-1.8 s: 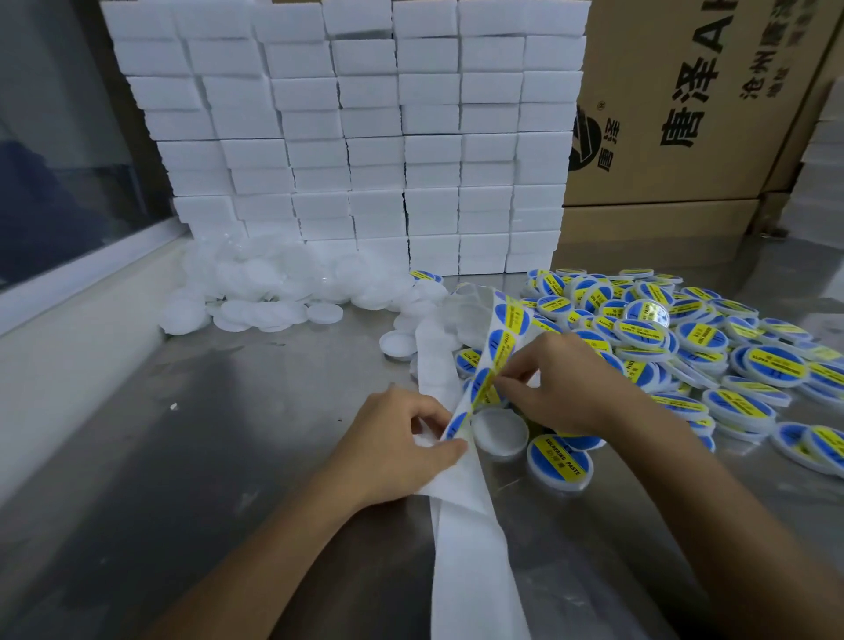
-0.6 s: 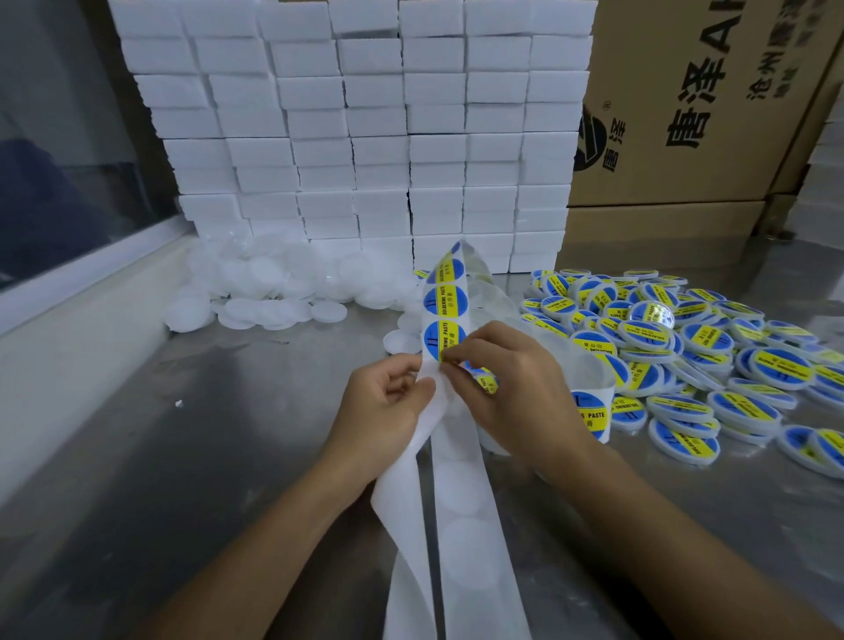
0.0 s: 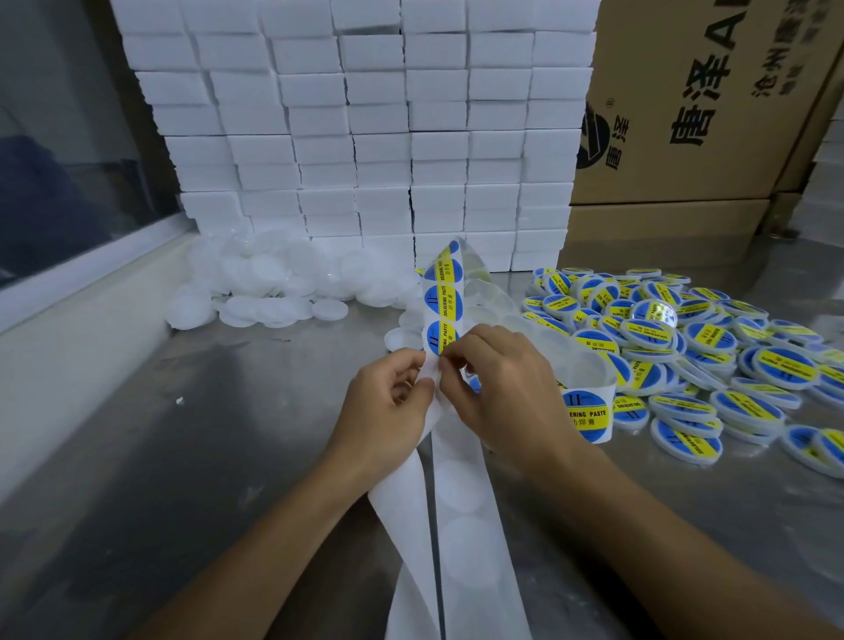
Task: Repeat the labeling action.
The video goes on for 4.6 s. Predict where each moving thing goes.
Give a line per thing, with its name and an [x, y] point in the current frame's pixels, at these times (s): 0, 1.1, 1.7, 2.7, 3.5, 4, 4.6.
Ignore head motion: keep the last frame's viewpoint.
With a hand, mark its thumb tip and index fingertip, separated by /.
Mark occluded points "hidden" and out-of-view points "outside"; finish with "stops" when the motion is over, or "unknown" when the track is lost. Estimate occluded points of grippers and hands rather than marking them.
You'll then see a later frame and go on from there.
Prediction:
white backing strip of round labels: [435, 367] [458, 431] stops
blue and yellow round label: [442, 338] [460, 318] [438, 323] [435, 329] [442, 341] [441, 351] [436, 351]
translucent round plastic lid: [330, 309] [330, 309] [344, 313] [404, 367] [400, 361] [398, 360] [410, 380]
left hand: [429, 373]/[439, 357] [363, 341]/[351, 318] [348, 319]/[341, 319] [426, 381]/[397, 345] [379, 371]/[380, 359] [376, 370]/[378, 358] [395, 393]/[393, 370]
right hand: [448, 360]/[454, 366] [482, 327]/[481, 314] [459, 341]/[454, 327] [421, 362]/[423, 353] [450, 349]/[456, 331] [453, 365]/[462, 339] [446, 357]/[450, 352]

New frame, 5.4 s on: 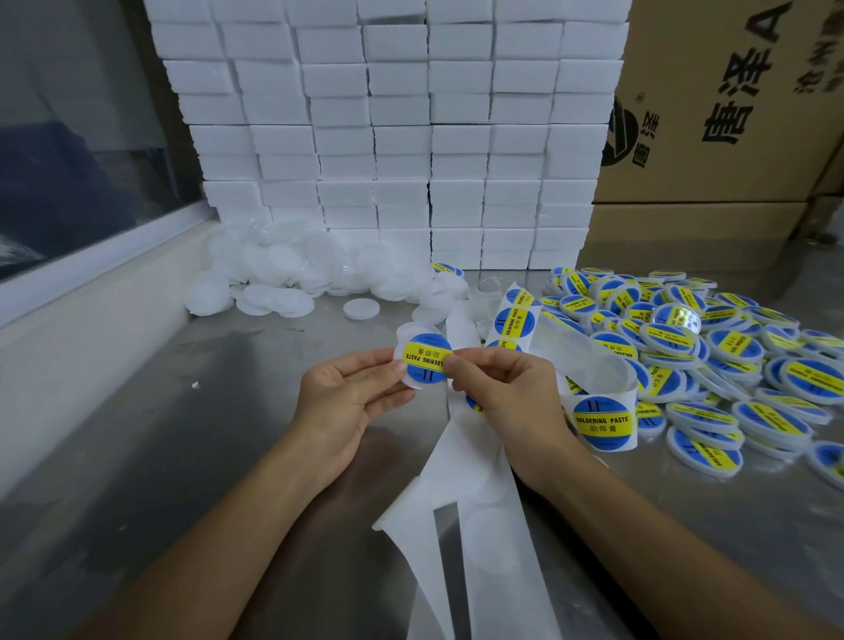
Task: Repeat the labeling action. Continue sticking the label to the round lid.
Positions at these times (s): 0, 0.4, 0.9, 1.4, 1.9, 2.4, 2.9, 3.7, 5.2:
white backing strip of round labels: [467, 433] [467, 433] [467, 433] [467, 433] [467, 433] [467, 433] [467, 433] [467, 433] [443, 397]
blue and yellow round label: [427, 358] [424, 361] [422, 363] [431, 367] [435, 358] [439, 369] [442, 376] [425, 380] [597, 288]
translucent round plastic lid: [421, 359] [422, 361] [421, 363] [429, 367] [434, 358] [438, 369] [440, 376] [425, 380] [595, 289]
left hand: [400, 366]/[401, 354] [403, 368]/[402, 357] [406, 369]/[398, 360] [419, 382]/[413, 365] [421, 381]/[420, 361] [420, 376]/[441, 350] [425, 378]/[444, 349] [397, 362]/[427, 359] [423, 396]/[427, 369]
right hand: [447, 357]/[447, 354] [445, 361]/[445, 356] [443, 365]/[442, 361] [445, 365]/[449, 366] [425, 368]/[436, 341] [449, 358]/[433, 348] [451, 352]/[434, 363] [425, 381]/[426, 349] [618, 282]/[610, 270]

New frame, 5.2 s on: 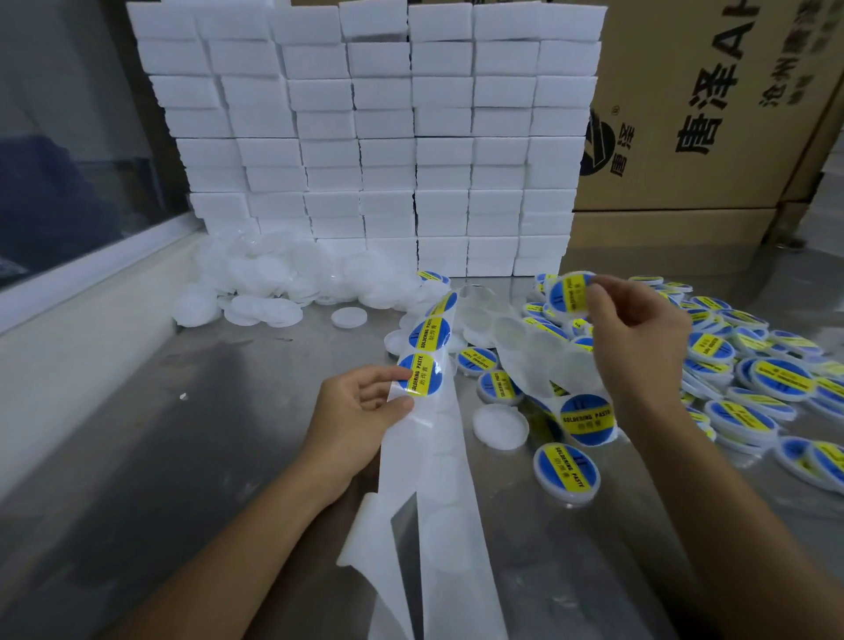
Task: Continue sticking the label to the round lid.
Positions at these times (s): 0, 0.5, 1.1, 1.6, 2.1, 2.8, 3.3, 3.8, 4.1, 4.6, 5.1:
white backing strip of round labels: [427, 402] [432, 402] [430, 401] [426, 402] [428, 405] [436, 425] stops
blue and yellow round label: [574, 294] [618, 319] hidden hidden hidden hidden hidden hidden hidden hidden hidden
translucent round plastic lid: [572, 296] [618, 322] hidden hidden hidden hidden hidden hidden hidden hidden hidden
blue and yellow round label: [419, 375] [432, 362] [427, 359] [431, 359] [444, 353] [423, 350] [427, 351] [423, 347] [422, 340] [416, 352] [428, 327]
translucent round plastic lid: [348, 317] [348, 317] [348, 317] [348, 317] [348, 317] [348, 317] [354, 316] [359, 324] [355, 347] [367, 412] [375, 407]
blue and yellow round label: [430, 334] [448, 323] [441, 324] [443, 328] [461, 325] [469, 321] [469, 321] [469, 321] hidden hidden hidden
left hand: [410, 402]/[413, 376] [414, 397]/[415, 384] [413, 394]/[412, 385] [417, 391]/[419, 381] [424, 398]/[417, 363] [424, 357]/[428, 347] [367, 326]/[361, 318] [375, 313]/[359, 315] [356, 350]/[349, 339] [406, 349]/[411, 349] [383, 346]/[377, 307]
right hand: [593, 289]/[586, 277] [608, 328]/[630, 318] [576, 321]/[578, 305] [425, 385]/[425, 380] [435, 376]/[437, 382] [438, 355]/[438, 347] [442, 358]/[444, 344] [442, 349]/[441, 333] [442, 344]/[442, 324] [436, 354]/[431, 332] [450, 335]/[448, 339]

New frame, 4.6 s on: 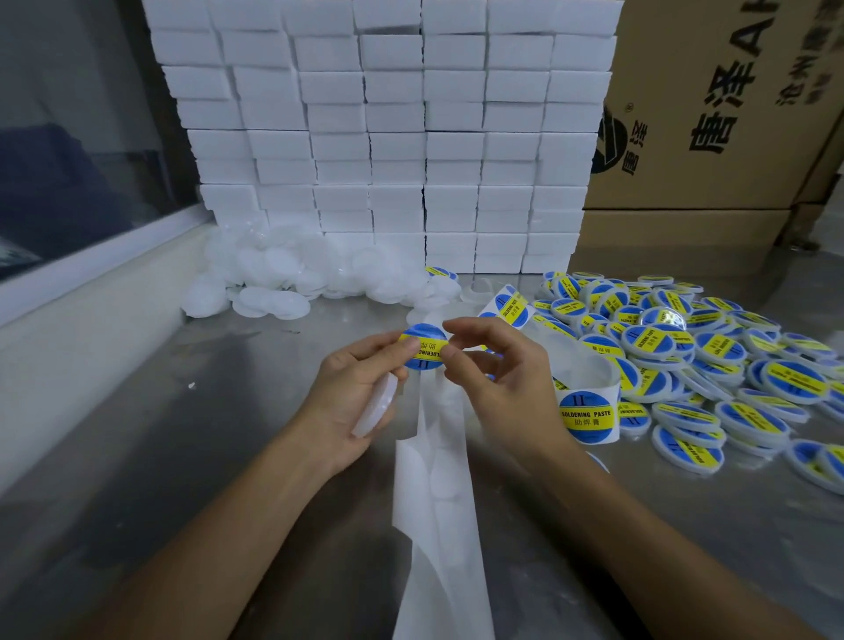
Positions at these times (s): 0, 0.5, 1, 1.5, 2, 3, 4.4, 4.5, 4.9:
blue and yellow round label: [425, 346] [438, 321] [410, 315] [458, 295] [452, 319] [435, 343] [455, 345] [455, 356] [462, 368]
translucent round plastic lid: [376, 404] [383, 399] [391, 380] [431, 342] [423, 338] [430, 345] [452, 350] [453, 356] [461, 369]
left hand: [415, 343]/[420, 343] [392, 339]/[387, 300] [380, 351]/[394, 320] [407, 353]/[412, 336] [403, 351]/[406, 338] [414, 358]/[406, 342] [439, 368]/[453, 329] [440, 371]/[454, 331] [437, 377]/[453, 342]
right hand: [445, 348]/[441, 326] [459, 329]/[457, 333] [401, 378]/[424, 331] [445, 347]/[468, 311] [471, 323]/[472, 324] [450, 347]/[451, 348] [442, 350]/[456, 337] [453, 339]/[467, 342] [440, 339]/[486, 367]

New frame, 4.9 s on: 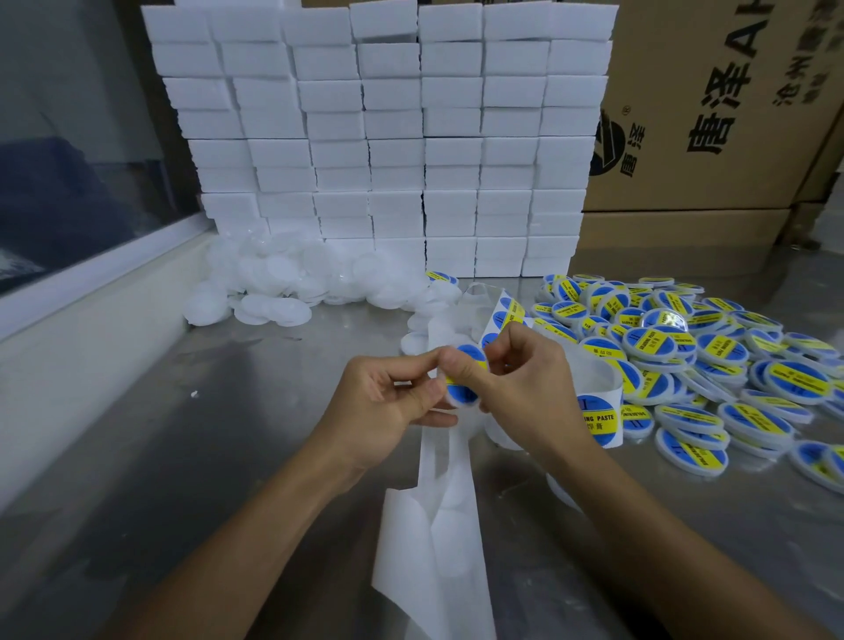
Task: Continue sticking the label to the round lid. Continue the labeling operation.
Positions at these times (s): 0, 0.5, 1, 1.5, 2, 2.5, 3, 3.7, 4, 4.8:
white backing strip of round labels: [446, 438] [446, 438] [446, 438] [446, 438] [456, 422] [466, 414] [447, 391] [434, 382] [439, 387] [439, 378]
blue and yellow round label: [463, 373] [436, 360] [445, 375] [448, 352] hidden hidden hidden hidden hidden hidden
translucent round plastic lid: [462, 375] [435, 361] [445, 376] [448, 354] hidden hidden hidden hidden hidden hidden
blue and yellow round label: hidden hidden hidden hidden [508, 353] [513, 357] [464, 331] [438, 327] [449, 345] [471, 339]
left hand: [438, 383]/[454, 347] [409, 356]/[437, 349] [414, 365]/[433, 352] [418, 355]/[422, 345] [460, 411]/[441, 375] [481, 416]/[463, 400] [422, 405]/[442, 386] [427, 370]/[436, 359] [446, 376]/[450, 372] [416, 368]/[433, 369]
right hand: [441, 345]/[487, 372] [434, 379]/[436, 329] [460, 347]/[453, 350] [436, 378]/[447, 323] [620, 342]/[638, 348] [529, 343]/[532, 348] [453, 364]/[469, 357] [450, 357]/[446, 345] [446, 368]/[441, 362] [492, 335]/[490, 344]

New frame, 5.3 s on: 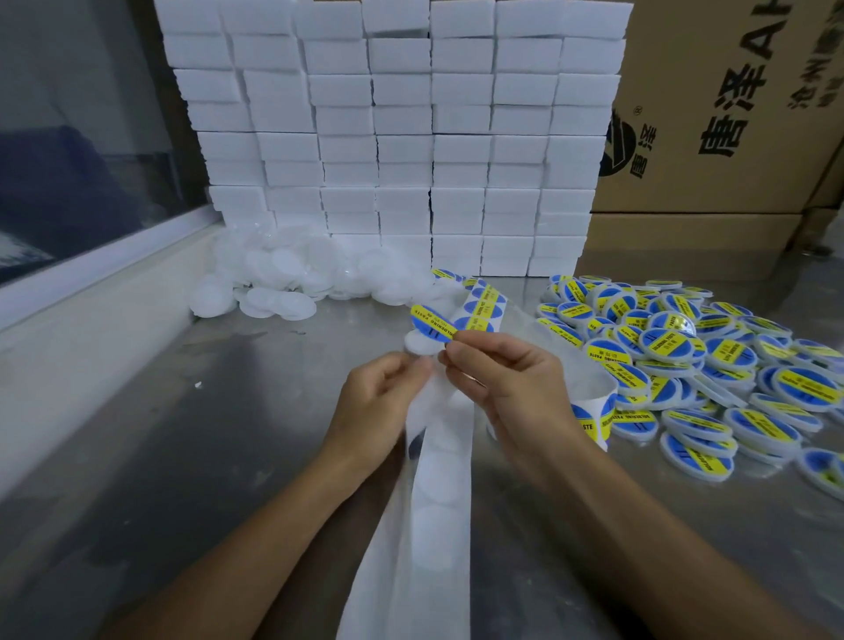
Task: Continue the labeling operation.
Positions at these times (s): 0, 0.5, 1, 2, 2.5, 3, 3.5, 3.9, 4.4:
white backing strip of round labels: [438, 402] [452, 412] stops
blue and yellow round label: [434, 323] [456, 318] [473, 310] [468, 316] [459, 311] [446, 306] [462, 318] [441, 343] [438, 348]
translucent round plastic lid: hidden [297, 306] [308, 303] [355, 341] [409, 346] [434, 347] [423, 342] [433, 343] [435, 348]
left hand: [430, 357]/[436, 381] [328, 335]/[310, 305] [315, 308]/[310, 316] [335, 345]/[336, 333] [393, 357]/[397, 350] [417, 363]/[421, 343] [406, 361]/[406, 343] [415, 360]/[416, 341] [417, 363]/[415, 344]
right hand: [447, 351]/[448, 340] [470, 340]/[479, 322] [487, 327]/[488, 326] [480, 327]/[482, 323] [468, 336]/[475, 322] [448, 348]/[461, 318] [479, 329]/[477, 326] [462, 344]/[465, 338] [457, 347]/[460, 340]

